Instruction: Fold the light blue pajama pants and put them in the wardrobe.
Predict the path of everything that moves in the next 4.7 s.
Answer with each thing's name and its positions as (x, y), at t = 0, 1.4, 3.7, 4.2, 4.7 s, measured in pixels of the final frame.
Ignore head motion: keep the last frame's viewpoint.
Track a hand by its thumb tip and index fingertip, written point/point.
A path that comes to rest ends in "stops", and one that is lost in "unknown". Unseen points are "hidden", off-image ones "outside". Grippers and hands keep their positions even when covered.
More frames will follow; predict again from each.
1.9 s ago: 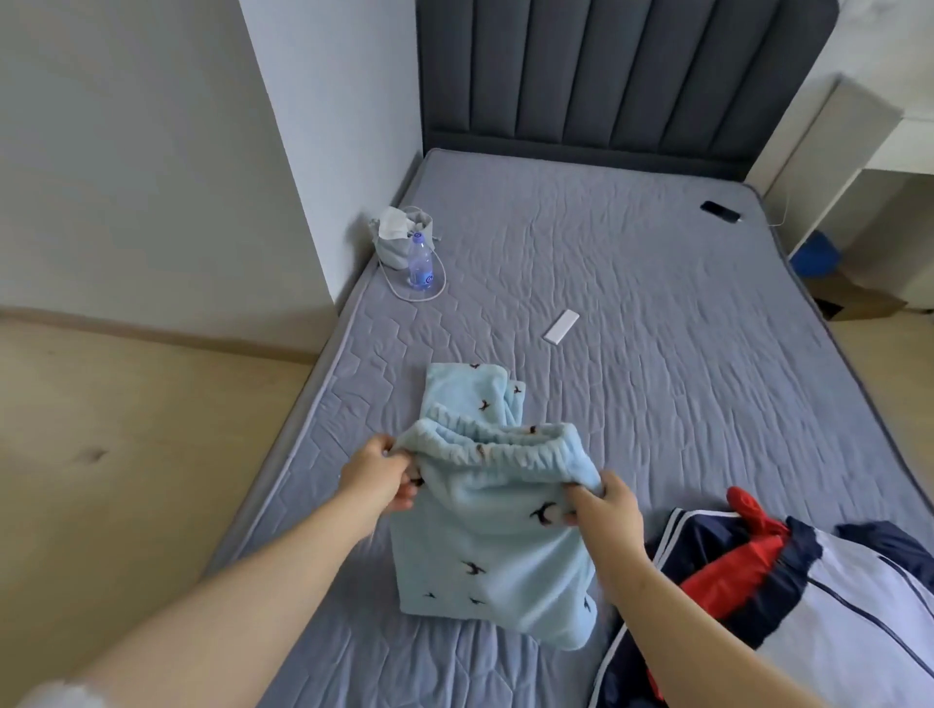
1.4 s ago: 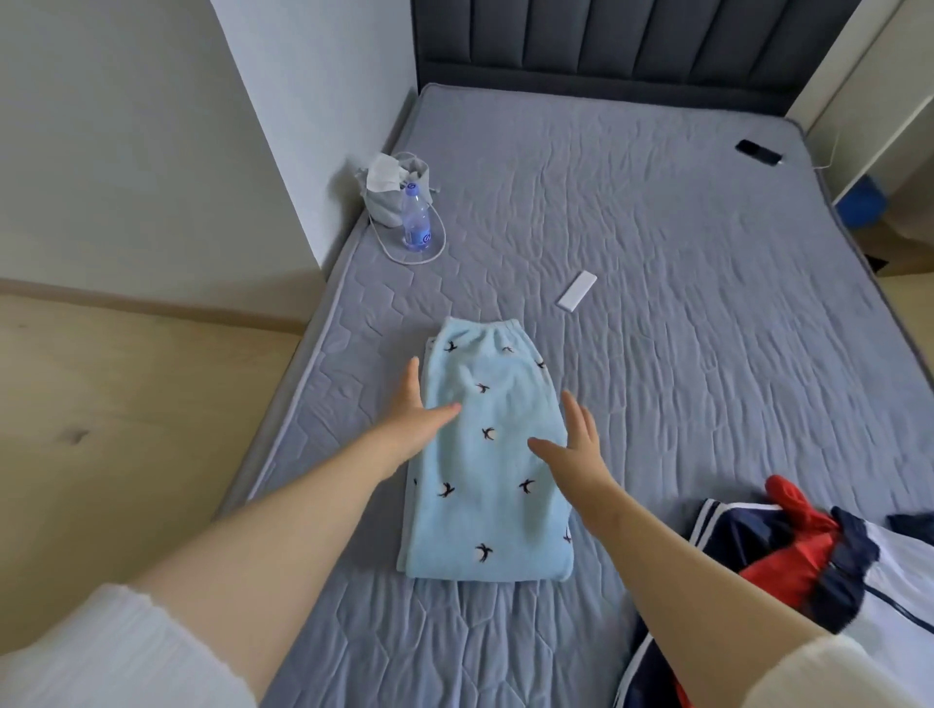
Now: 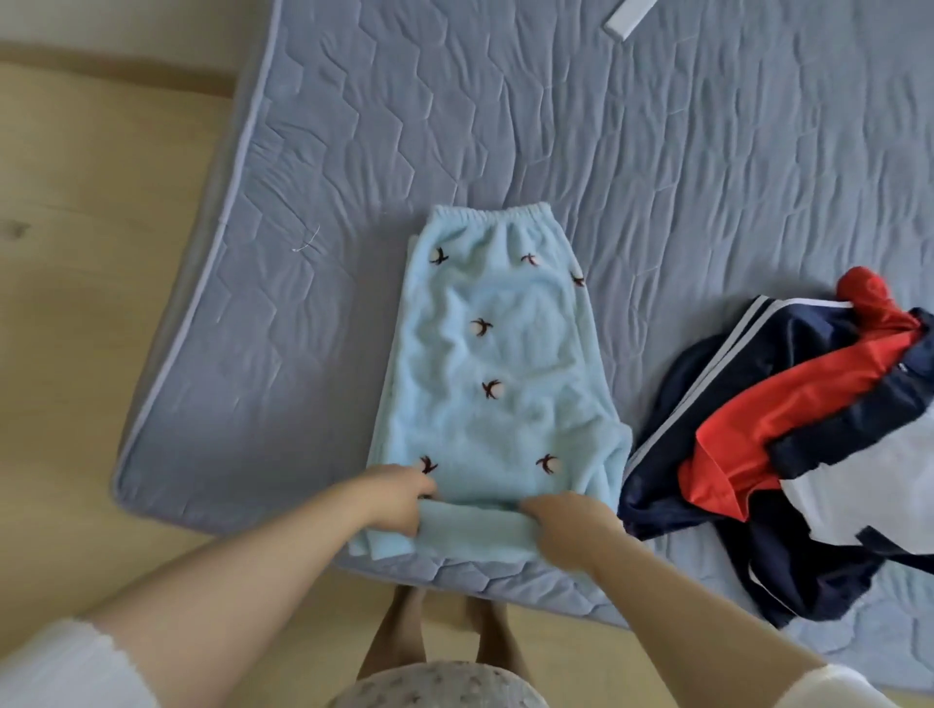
light blue pajama pants: (493, 391) (492, 350) hidden hidden hidden
left hand: (409, 521)/(436, 502) (443, 346)/(434, 359) unknown
right hand: (547, 523)/(514, 511) (529, 375)/(529, 390) unknown

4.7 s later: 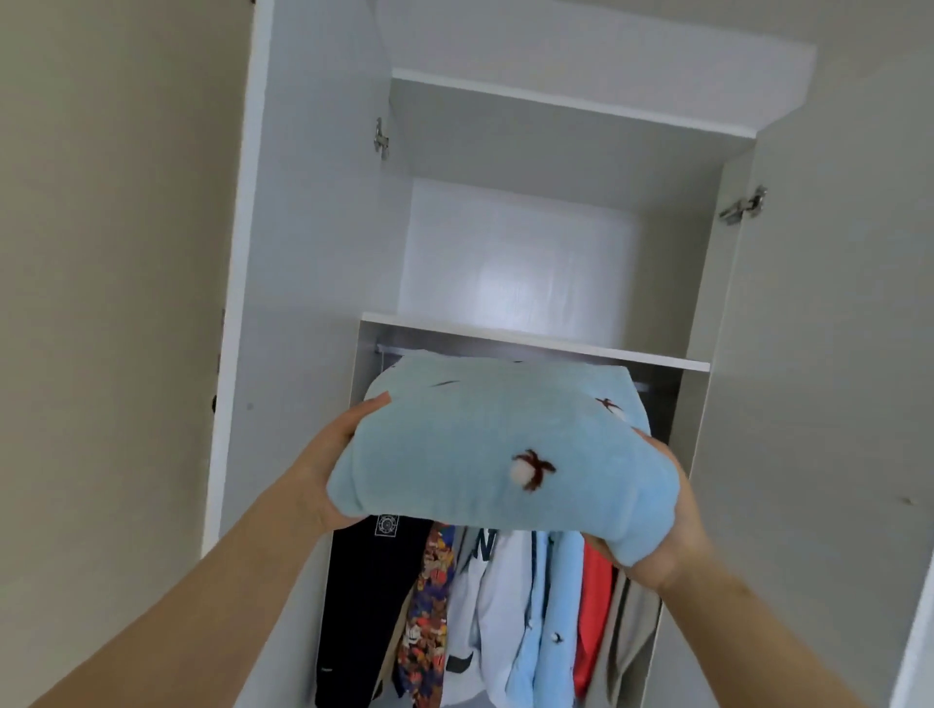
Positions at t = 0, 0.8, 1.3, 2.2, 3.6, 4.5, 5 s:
light blue pajama pants: (504, 445) (527, 244) (489, 306) (443, 299) (440, 297) (442, 313) hidden
left hand: (391, 401)/(417, 410) (469, 224)/(482, 228) (440, 290)/(447, 296) (428, 295)/(435, 284) (438, 297)/(428, 287) (532, 495)/(534, 493) outside
right hand: (624, 428)/(595, 433) (580, 244)/(568, 244) (530, 307)/(525, 313) (454, 296)/(456, 286) (462, 300)/(463, 300) (556, 501)/(554, 502) outside

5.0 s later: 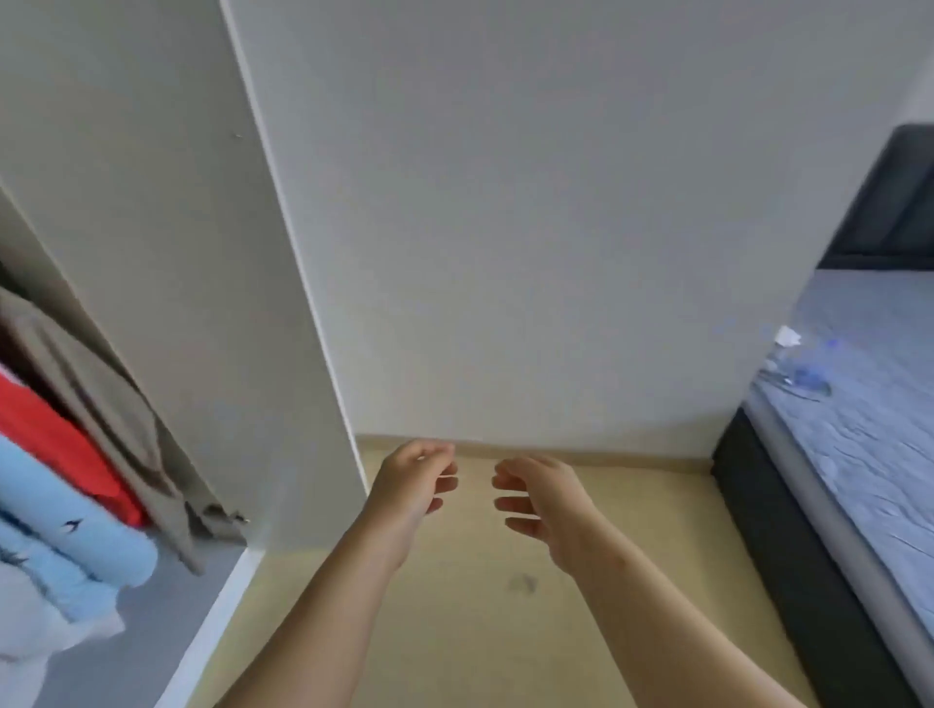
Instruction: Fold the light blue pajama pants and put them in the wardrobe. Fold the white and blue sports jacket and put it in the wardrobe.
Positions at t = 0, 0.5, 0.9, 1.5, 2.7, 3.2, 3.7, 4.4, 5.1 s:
left hand: (448, 450)/(456, 453) outside outside outside outside outside outside outside outside
right hand: (500, 465)/(495, 469) outside outside outside outside outside outside outside outside

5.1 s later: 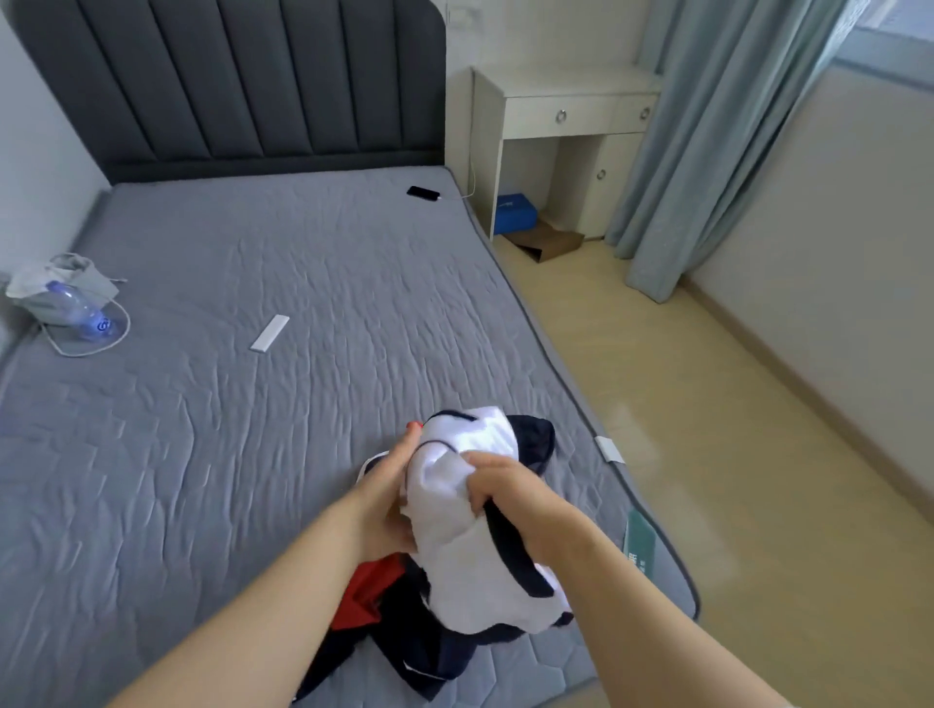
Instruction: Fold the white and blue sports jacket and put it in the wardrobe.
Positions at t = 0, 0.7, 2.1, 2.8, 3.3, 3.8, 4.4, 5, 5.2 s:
white and navy sports jacket: (474, 526) (470, 516) (354, 507) (390, 570) (318, 570) (74, 630) outside outside outside
left hand: (427, 436)/(451, 471) (403, 509)/(419, 488) (278, 354)/(303, 366) (360, 467)/(360, 478) (236, 461)/(241, 472) outside outside outside outside
right hand: (470, 503)/(455, 501) (503, 495)/(525, 485) (420, 388)/(403, 420) (321, 518)/(310, 530) (341, 471)/(306, 511) (48, 513)/(40, 523) outside outside outside

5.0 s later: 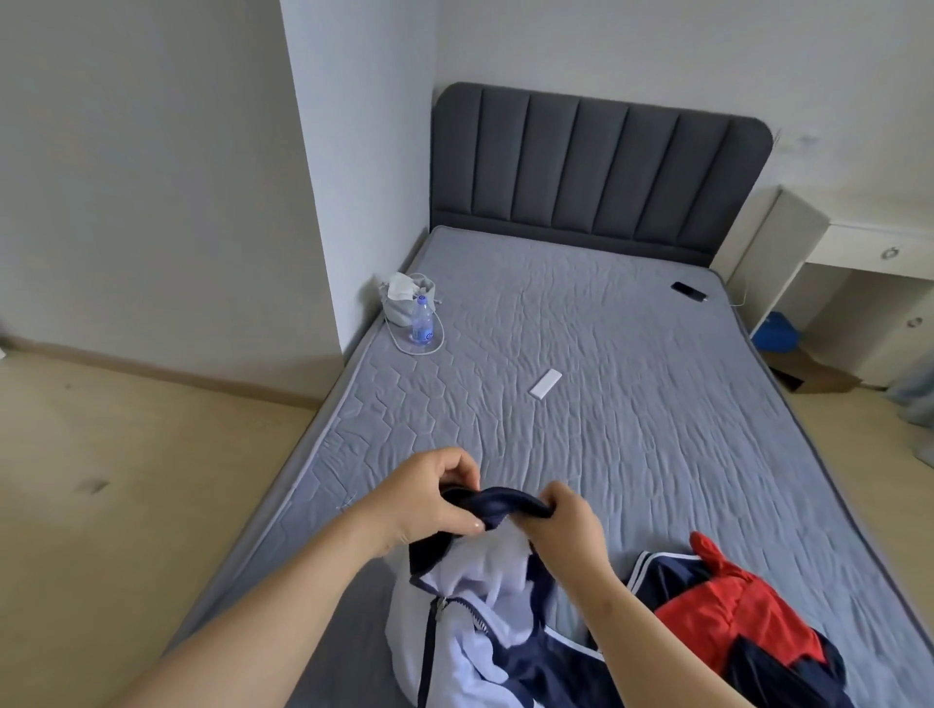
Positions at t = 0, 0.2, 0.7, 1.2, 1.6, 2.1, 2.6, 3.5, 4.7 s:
white and navy sports jacket: (474, 620) (476, 627) (492, 603) (486, 576) (476, 536) (471, 464) (460, 522) (464, 518) (474, 588)
left hand: (483, 522)/(476, 493) (470, 488)/(487, 484) (409, 431)/(430, 379) (406, 400)/(418, 419) (407, 392)/(381, 361) (458, 361)/(427, 312) (451, 538)/(450, 515) (429, 599)/(434, 594) outside
right hand: (516, 510)/(539, 518) (517, 496)/(529, 502) (552, 515)/(530, 518) (574, 423)/(564, 442) (669, 388)/(682, 413) (526, 358)/(570, 310) (484, 558)/(500, 526) (613, 562)/(607, 560) outside

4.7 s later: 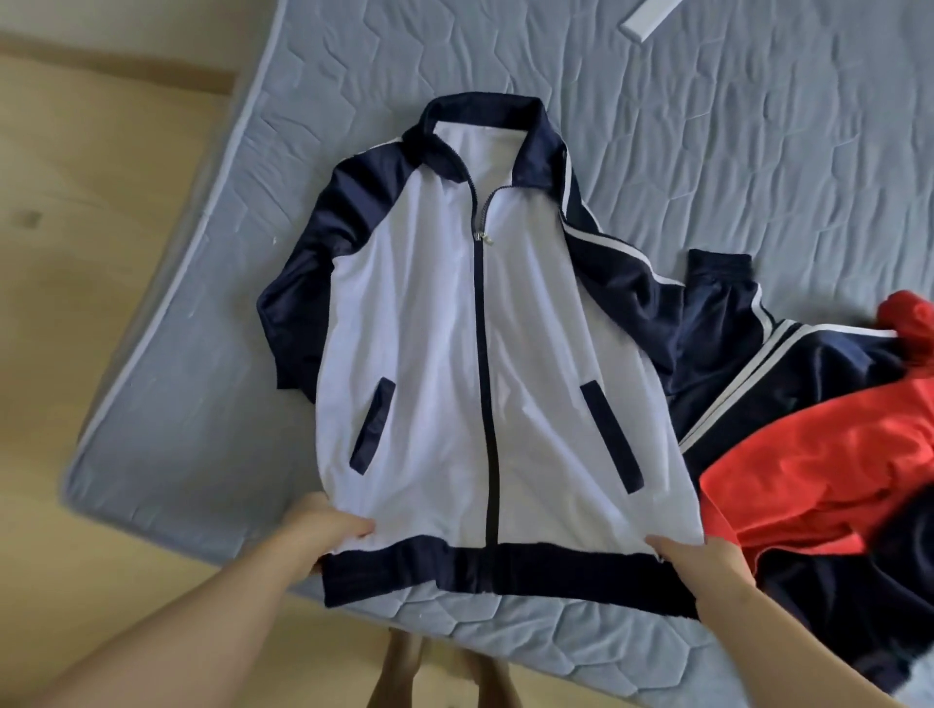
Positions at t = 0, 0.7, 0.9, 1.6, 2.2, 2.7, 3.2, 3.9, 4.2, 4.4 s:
white and navy sports jacket: (485, 372) (484, 357) (478, 341) (405, 295) (447, 306) (408, 285) (429, 308) (475, 343) (476, 344) (465, 327)
left hand: (370, 529)/(350, 518) (300, 371)/(295, 365) (324, 343)/(318, 344) (127, 83)/(110, 110) (202, 38)/(154, 1) outside (377, 271)/(485, 233) (375, 301)/(402, 263) (348, 311)/(361, 313) (255, 281)/(264, 278)
right hand: (645, 550)/(666, 561) (440, 401)/(463, 383) (420, 390)/(439, 375) (418, 350)/(436, 341) (470, 360)/(465, 358) (390, 340)/(379, 345) (477, 359)/(464, 355) (500, 329)/(520, 282) (476, 345)/(473, 349) (385, 329)/(393, 336)

